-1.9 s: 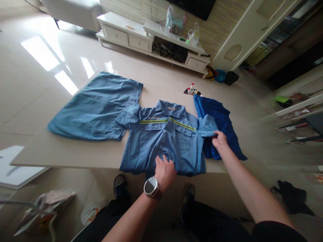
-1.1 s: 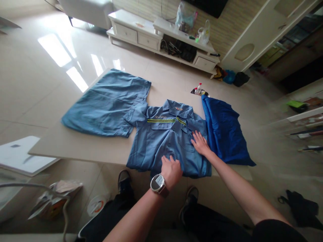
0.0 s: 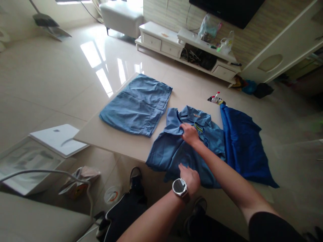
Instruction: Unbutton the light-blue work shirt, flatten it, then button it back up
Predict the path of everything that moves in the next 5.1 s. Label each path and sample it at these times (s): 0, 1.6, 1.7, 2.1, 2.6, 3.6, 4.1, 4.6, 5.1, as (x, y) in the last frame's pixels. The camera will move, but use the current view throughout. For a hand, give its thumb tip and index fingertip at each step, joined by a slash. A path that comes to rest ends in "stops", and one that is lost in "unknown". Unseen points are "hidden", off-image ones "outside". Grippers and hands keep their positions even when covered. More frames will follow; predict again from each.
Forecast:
light-blue work shirt: (186, 148) (190, 152) (197, 165) (202, 183) (208, 188) (208, 211) (206, 213) (216, 215) outside
right hand: (181, 132)/(180, 128) (211, 192)/(213, 190) (227, 192)/(225, 190) (240, 223)/(236, 216) (251, 218)/(246, 208) outside outside unknown

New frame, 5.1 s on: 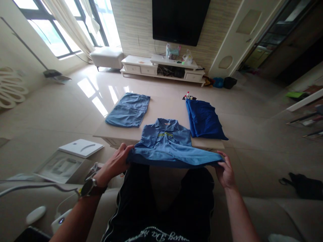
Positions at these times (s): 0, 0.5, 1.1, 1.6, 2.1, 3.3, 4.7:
light-blue work shirt: (169, 145) (168, 143) (165, 136) (164, 136) (167, 133) (213, 111) (206, 121)
left hand: (129, 160)/(135, 149) (132, 143)/(134, 141) (146, 115)/(141, 113) (139, 140)/(134, 142) (135, 128)/(132, 128) (181, 95)/(181, 94) (156, 129)/(156, 130)
right hand: (218, 162)/(219, 153) (207, 150)/(210, 146) (195, 118)/(197, 121) (188, 145)/(193, 147) (194, 137)/(194, 137) (212, 125)/(213, 124) (138, 113)/(138, 115)

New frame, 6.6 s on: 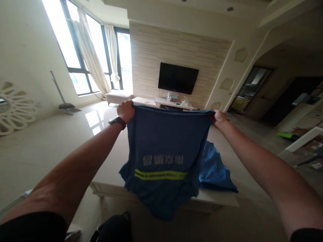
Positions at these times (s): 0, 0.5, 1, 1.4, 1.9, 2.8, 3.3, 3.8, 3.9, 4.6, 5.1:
light-blue work shirt: (165, 158) (169, 128) (163, 165) (163, 161) (162, 160) (164, 162) stops
left hand: (130, 108)/(132, 106) (126, 131)/(131, 128) (132, 190)/(136, 186) (159, 190)/(161, 186) (160, 183)/(159, 186) (169, 181)/(167, 185) (167, 184)/(165, 188) (167, 193)/(163, 196) (162, 197)/(158, 199) (140, 197)/(143, 199) (157, 193)/(159, 190)
right hand: (214, 109)/(216, 108) (213, 138)/(215, 139) (197, 189)/(201, 192) (172, 197)/(171, 193) (166, 190)/(165, 192) (169, 178)/(169, 182) (167, 179)/(168, 184) (173, 177)/(173, 180) (174, 177)/(175, 181) (178, 181)/(179, 184) (171, 190)/(173, 193)

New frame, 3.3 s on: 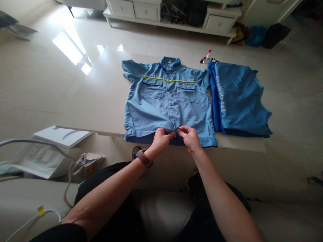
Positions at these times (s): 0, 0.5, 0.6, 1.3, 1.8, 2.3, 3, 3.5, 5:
light-blue work shirt: (170, 102) (171, 105) (171, 105) (171, 106) (170, 106) (170, 106) (169, 108) stops
left hand: (175, 133)/(172, 137) (174, 143)/(169, 147) (168, 146)/(162, 148) (141, 144)/(144, 145) (161, 141)/(163, 136) (164, 142)/(171, 136) (168, 141)/(170, 137) (169, 138)/(167, 135) (168, 135)/(168, 140)
right hand: (175, 128)/(176, 132) (184, 124)/(184, 128) (186, 125)/(187, 129) (191, 129)/(193, 133) (181, 138)/(182, 142) (170, 142)/(173, 138) (173, 137)/(174, 139) (175, 138)/(174, 135) (174, 133)/(174, 136)

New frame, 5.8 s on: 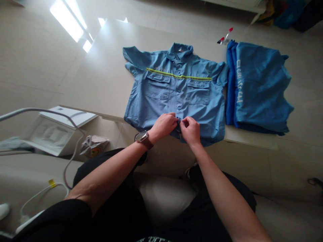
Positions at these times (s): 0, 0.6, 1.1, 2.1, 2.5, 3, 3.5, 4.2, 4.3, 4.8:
light-blue work shirt: (178, 96) (177, 96) (177, 95) (177, 96) (177, 96) (177, 97) (178, 99) (173, 103) stops
left hand: (174, 122)/(174, 127) (175, 121)/(174, 125) (175, 123)/(174, 128) (175, 125)/(173, 129) (173, 123)/(174, 126) (175, 123)/(175, 128) (171, 129)/(173, 131) (168, 122)/(168, 121) (167, 121)/(168, 121) (172, 121)/(174, 123)
right hand: (181, 121)/(182, 125) (181, 122)/(179, 123) (181, 123)/(181, 125) (181, 123)/(181, 126) (180, 123)/(179, 124) (181, 121)/(182, 125) (184, 126)/(185, 130) (193, 126)/(195, 126) (195, 121)/(197, 122) (178, 123)/(176, 123)

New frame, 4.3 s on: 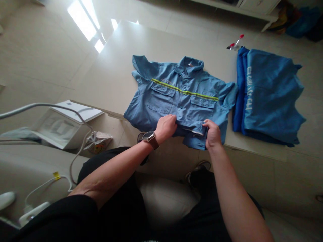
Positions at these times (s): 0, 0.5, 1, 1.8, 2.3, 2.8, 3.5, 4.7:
light-blue work shirt: (182, 106) (182, 106) (183, 107) (183, 111) (181, 115) (181, 116) (180, 117) (179, 122)
left hand: (174, 123)/(174, 123) (179, 124)/(180, 125) (179, 125)/(184, 126) (175, 131)/(179, 130) (180, 128)/(177, 128) (179, 125)/(180, 127) (179, 131)/(183, 132) (180, 126)/(178, 123)
right hand: (203, 125)/(205, 126) (185, 126)/(183, 125) (196, 123)/(193, 123) (184, 133)/(177, 124) (183, 128)/(185, 131) (184, 127)/(184, 127) (193, 127)/(193, 128) (188, 129)/(186, 124)

